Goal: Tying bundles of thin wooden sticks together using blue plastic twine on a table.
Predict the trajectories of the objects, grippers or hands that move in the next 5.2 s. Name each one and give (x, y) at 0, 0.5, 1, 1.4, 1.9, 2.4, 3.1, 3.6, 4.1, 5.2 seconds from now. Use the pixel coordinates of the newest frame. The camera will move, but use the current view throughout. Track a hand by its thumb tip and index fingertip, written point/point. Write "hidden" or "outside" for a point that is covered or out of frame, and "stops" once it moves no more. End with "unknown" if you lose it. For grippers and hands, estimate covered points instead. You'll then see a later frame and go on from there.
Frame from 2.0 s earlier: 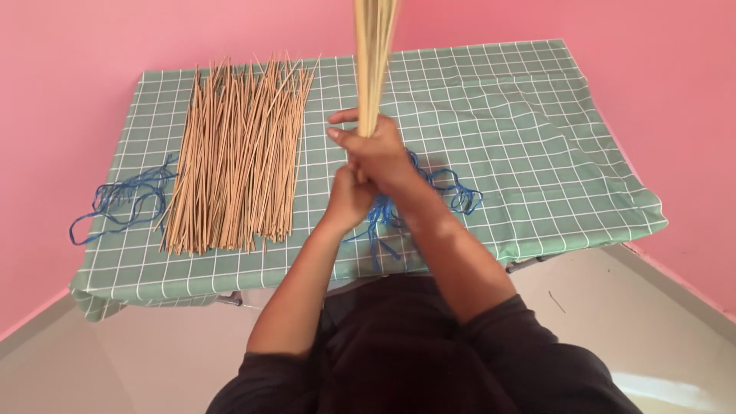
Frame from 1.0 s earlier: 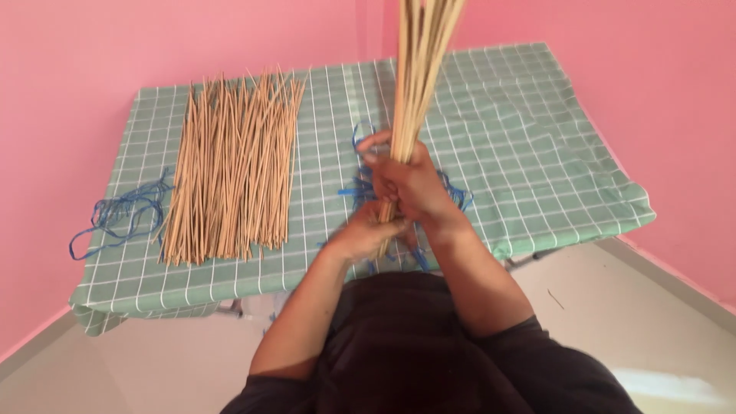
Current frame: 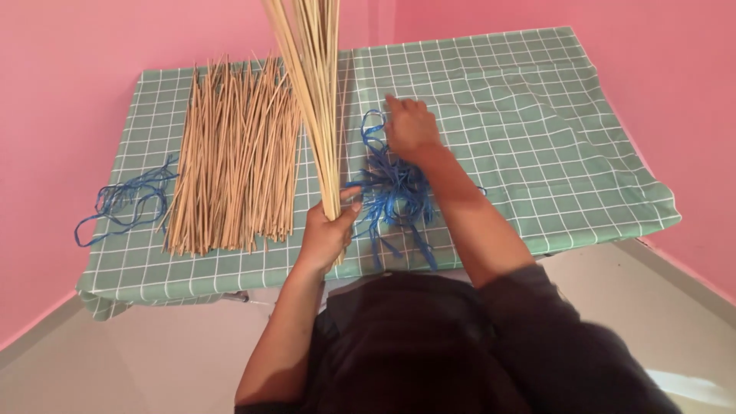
bundle of thin wooden sticks: (321, 127) (309, 82) (296, 62) (289, 65) (317, 49) (325, 65) (275, 62) (317, 107) (193, 114) (211, 102)
blue twine strand with frayed end: (373, 127) (351, 109) (382, 59) (393, 71) (419, 74) (423, 84) (398, 117) (453, 118) (474, 154) (474, 154)
left hand: (358, 206)/(359, 191) (341, 114)/(332, 97) (335, 91)/(332, 95) (326, 101)/(323, 103) (351, 132)/(350, 132) (350, 138)/(353, 142) (330, 87)/(353, 115) (356, 165)/(358, 192) (208, 183)/(198, 190) (213, 183)/(209, 186)
right hand: (387, 124)/(387, 98) (348, 72)/(338, 65) (423, 39)/(409, 31) (461, 53)/(453, 42) (484, 27)/(479, 10) (511, 21)/(514, 2) (401, 133)/(388, 127) (434, 129)/(454, 98) (417, 170)/(422, 151) (425, 182)/(429, 169)

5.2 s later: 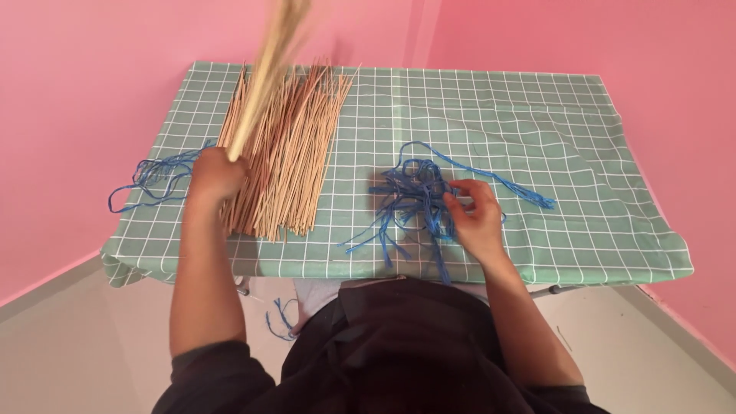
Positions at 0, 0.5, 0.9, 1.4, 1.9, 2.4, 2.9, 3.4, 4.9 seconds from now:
bundle of thin wooden sticks: (260, 92) (351, 111) (394, 115) (425, 113) (462, 144) (434, 115) (347, 120) (361, 119) (373, 109)
blue twine strand with frayed end: (471, 169) (471, 169) (471, 169) (471, 169) (471, 169) (471, 169) (471, 169) (472, 163) (446, 123)
few thin wooden sticks: hidden (415, 116) (441, 108) hidden hidden hidden hidden hidden hidden
left hand: (247, 166)/(241, 169) (391, 186)/(392, 179) (418, 181)/(422, 197) (436, 206)/(439, 208) (441, 225)/(445, 220) (423, 215)/(426, 205) (387, 193)/(394, 195) (396, 200)/(403, 195) (392, 164)/(395, 174)
right hand: (446, 197)/(451, 185) (402, 160)/(390, 153) (422, 153)/(419, 162) (411, 178)/(437, 85) (406, 189)/(413, 185) (432, 177)/(449, 124) (467, 167)/(465, 151) (457, 167)/(461, 162) (466, 156)/(441, 138)

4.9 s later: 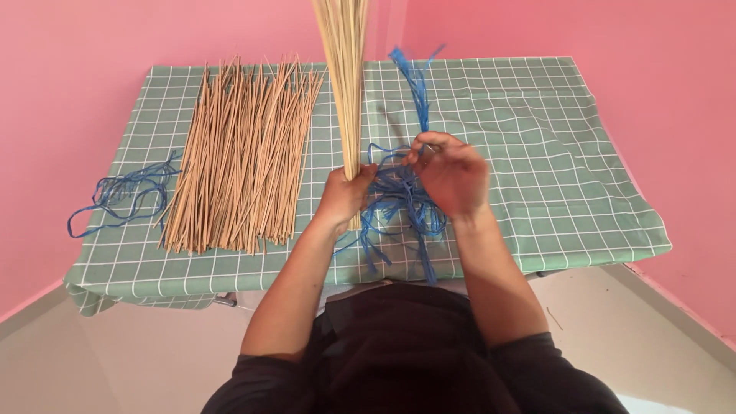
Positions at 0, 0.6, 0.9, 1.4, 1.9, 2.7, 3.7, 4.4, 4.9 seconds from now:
bundle of thin wooden sticks: (347, 109) (292, 100) (283, 110) (304, 107) (288, 108) (275, 186) (273, 179) (247, 159) (298, 185)
blue twine strand with frayed end: (423, 129) (419, 138) (385, 146) (389, 156) (407, 149) (487, 129) (423, 180) (427, 133) (422, 168)
left hand: (372, 165)/(376, 175) (357, 137)/(373, 166) (352, 137)/(380, 142) (383, 156)/(389, 142) (413, 221)/(424, 163) (386, 188)/(395, 169) (390, 174)/(402, 159) (431, 140)/(389, 103) (426, 191)/(421, 179)
right hand: (447, 153)/(420, 137) (417, 154)/(405, 147) (380, 183)/(378, 181) (367, 200)/(361, 208) (394, 189)/(410, 192) (471, 160)/(435, 130) (396, 217)/(370, 184) (435, 175)/(427, 167) (451, 204)/(456, 203)

